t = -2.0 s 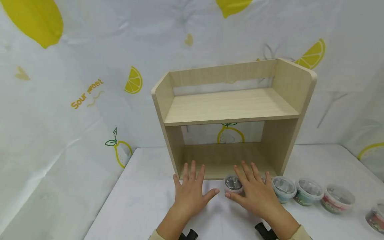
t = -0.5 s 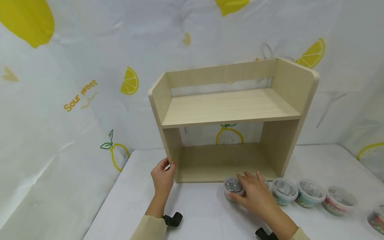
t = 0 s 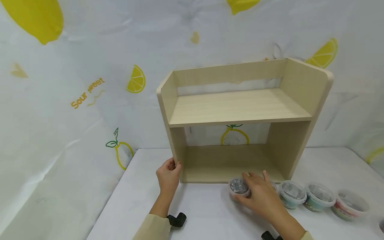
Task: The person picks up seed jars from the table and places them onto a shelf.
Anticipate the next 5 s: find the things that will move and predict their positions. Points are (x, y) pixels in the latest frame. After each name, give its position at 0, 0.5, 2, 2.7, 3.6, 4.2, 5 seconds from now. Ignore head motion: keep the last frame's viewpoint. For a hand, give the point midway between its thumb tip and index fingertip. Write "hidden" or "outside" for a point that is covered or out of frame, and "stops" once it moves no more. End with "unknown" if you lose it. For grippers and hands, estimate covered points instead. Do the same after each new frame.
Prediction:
small seed jar with pink label: (239, 189) (216, 171) (196, 167) stops
right hand: (243, 186) (220, 168) (200, 166) (208, 163) (275, 174) (269, 189) (268, 190)

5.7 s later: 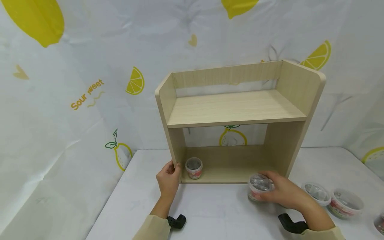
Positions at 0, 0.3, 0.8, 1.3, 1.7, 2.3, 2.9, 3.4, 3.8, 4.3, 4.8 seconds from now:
seed jar with red label: (260, 187) (256, 184) (245, 174) (237, 165) (230, 167) (228, 167) stops
right hand: (262, 186) (258, 180) (249, 169) (241, 161) (233, 162) (232, 164) stops

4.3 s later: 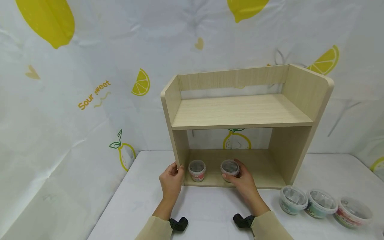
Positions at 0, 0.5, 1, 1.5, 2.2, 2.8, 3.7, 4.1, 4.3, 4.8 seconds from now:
right hand: (234, 167) (234, 167) (236, 167) (246, 164) (291, 183) (299, 193) (299, 200) stops

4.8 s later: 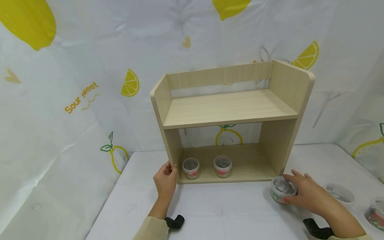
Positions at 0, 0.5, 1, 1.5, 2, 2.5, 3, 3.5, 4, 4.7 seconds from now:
seed jar with teal label: (283, 190) (281, 187) (279, 178) (275, 173) (269, 173) (265, 175) (262, 168) (257, 164) stops
right hand: (288, 189) (287, 185) (284, 177) (281, 169) (276, 168) (272, 170) (268, 165) (263, 160) (266, 161) (266, 160)

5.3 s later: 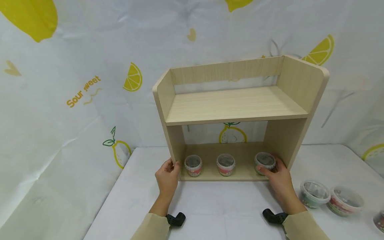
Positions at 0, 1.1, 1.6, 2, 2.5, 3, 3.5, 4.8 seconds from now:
right hand: (271, 160) (272, 162) (272, 163) (282, 169) (334, 174) (319, 189) (318, 192) (316, 189)

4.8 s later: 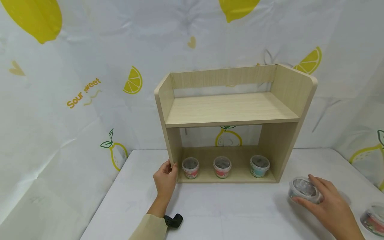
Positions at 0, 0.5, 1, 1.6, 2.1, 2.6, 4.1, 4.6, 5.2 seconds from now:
seed jar with green label: (304, 191) (303, 192) (299, 192) (285, 184) (237, 151) (197, 112) (180, 103) stops
right hand: (308, 189) (307, 184) (304, 183) (291, 176) (243, 144) (201, 103) (180, 97) (184, 95) (185, 93)

